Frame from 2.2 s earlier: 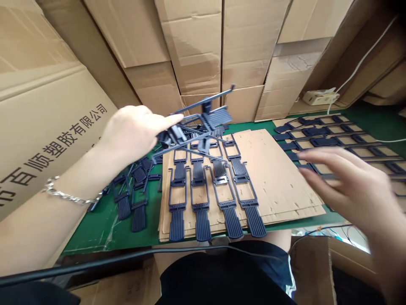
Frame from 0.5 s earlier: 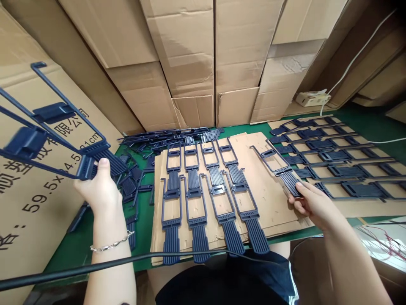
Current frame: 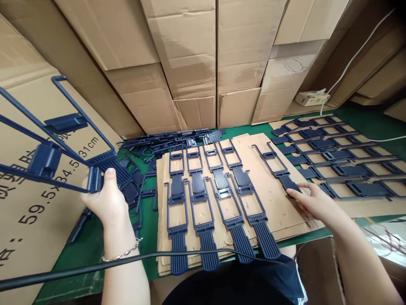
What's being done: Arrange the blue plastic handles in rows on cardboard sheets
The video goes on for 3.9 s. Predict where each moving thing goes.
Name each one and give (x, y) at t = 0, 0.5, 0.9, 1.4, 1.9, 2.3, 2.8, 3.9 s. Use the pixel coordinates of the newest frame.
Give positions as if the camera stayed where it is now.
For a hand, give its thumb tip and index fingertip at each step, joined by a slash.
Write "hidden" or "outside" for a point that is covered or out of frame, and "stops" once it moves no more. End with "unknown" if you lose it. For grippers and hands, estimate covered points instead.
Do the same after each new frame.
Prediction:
blue plastic handle: (275, 166) (268, 164) (253, 158) stops
blue plastic handle: (77, 133) (90, 137) (99, 140) (104, 141) (108, 140) (108, 142) (94, 145) (244, 178)
blue plastic handle: (53, 165) (67, 168) (76, 170) (77, 171) (81, 170) (81, 170) (32, 192) (163, 219)

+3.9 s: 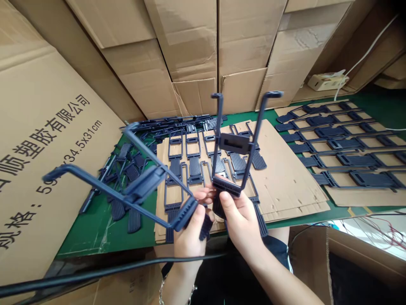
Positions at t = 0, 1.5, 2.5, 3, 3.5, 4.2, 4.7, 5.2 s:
blue plastic handle: (232, 159) (223, 196) (284, 196) (274, 190) (270, 188) (269, 186) (269, 193) (269, 193)
blue plastic handle: (152, 191) (156, 182) (93, 188) (82, 201) (88, 200) (113, 190) (169, 183) (260, 186)
left hand: (202, 204)/(201, 195) (214, 209)/(210, 193) (145, 190)/(146, 186) (145, 189)/(136, 190) (151, 190)/(142, 190) (166, 192)/(159, 191) (199, 201)/(202, 192) (261, 229)/(233, 181)
right hand: (220, 191)/(214, 181) (231, 222)/(232, 210) (278, 207)/(294, 182) (270, 202)/(286, 175) (265, 197)/(286, 172) (263, 194)/(286, 168) (266, 192)/(289, 168) (242, 216)/(238, 192)

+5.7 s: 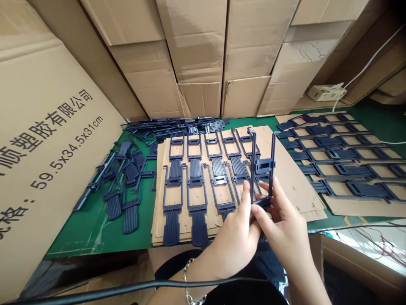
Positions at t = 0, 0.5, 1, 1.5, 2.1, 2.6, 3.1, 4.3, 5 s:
blue plastic handle: (263, 180) (275, 159) (276, 153) (270, 147) stops
blue plastic handle: hidden hidden hidden hidden (99, 176) (101, 174) (98, 184) (316, 196) (301, 199)
left hand: (261, 219)/(245, 182) (263, 257)/(240, 185) (119, 217)/(123, 201) (117, 226)/(119, 212) (121, 199)/(121, 193) (130, 177)/(94, 172) (120, 180)/(90, 171) (159, 205)/(161, 187) (173, 228)/(172, 227)
right hand: (253, 204)/(272, 175) (271, 177)/(285, 155) (272, 158)/(281, 148) (267, 152)/(281, 138) (266, 150)/(281, 138) (292, 176)/(305, 156) (277, 199)/(286, 179) (309, 211)/(334, 196) (298, 211)/(313, 197)

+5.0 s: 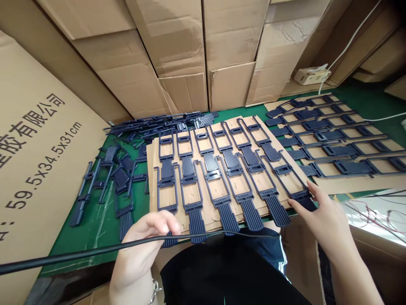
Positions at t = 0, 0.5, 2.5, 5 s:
blue plastic handle: (242, 141) (242, 141) (242, 141) (258, 149)
blue plastic handle: (265, 186) (265, 186) (265, 186) (278, 201)
blue plastic handle: (261, 138) (261, 138) (261, 138) (280, 149)
blue plastic handle: (292, 185) (291, 182) (289, 179) (306, 199)
cardboard sheet with handles: (230, 172) (230, 172) (229, 172) (242, 178)
left hand: (166, 233)/(164, 232) (152, 219)/(142, 212) (150, 199)/(150, 192) (161, 182)/(162, 194)
right hand: (290, 196)/(304, 181) (293, 194)/(306, 174) (308, 165)/(301, 165) (314, 183)/(312, 183)

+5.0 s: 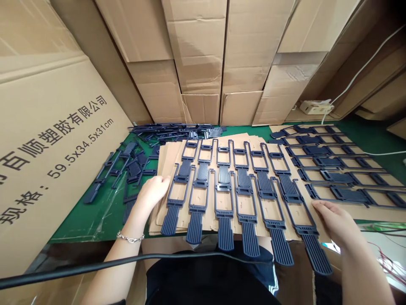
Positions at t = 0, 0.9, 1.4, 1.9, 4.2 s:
blue plastic handle: (259, 164) (257, 163) (245, 162) (245, 162) (272, 170)
blue plastic handle: (272, 214) (270, 212) (257, 206) (257, 206) (275, 223)
blue plastic handle: (280, 166) (277, 165) (264, 163) (264, 163) (296, 176)
blue plastic handle: (301, 218) (299, 215) (283, 210) (283, 210) (306, 236)
cardboard sheet with handles: (241, 190) (239, 187) (228, 184) (228, 186) (247, 190)
left hand: (168, 177)/(166, 188) (170, 176)/(166, 184) (164, 175)/(162, 182) (164, 174)/(162, 183) (187, 163)/(179, 168)
right hand: (309, 202)/(308, 203) (304, 193)/(302, 199) (292, 160)/(288, 161) (265, 133)/(268, 132) (317, 197)/(314, 195)

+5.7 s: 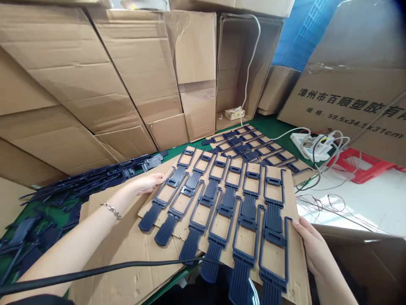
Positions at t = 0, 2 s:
blue plastic handle: (251, 187) (282, 165)
blue plastic handle: (246, 242) (251, 182)
blue plastic handle: (273, 195) (297, 175)
blue plastic handle: (273, 258) (267, 205)
cardboard sheet with handles: (223, 208) (255, 161)
right hand: (288, 220)/(286, 211) (291, 185)/(292, 183)

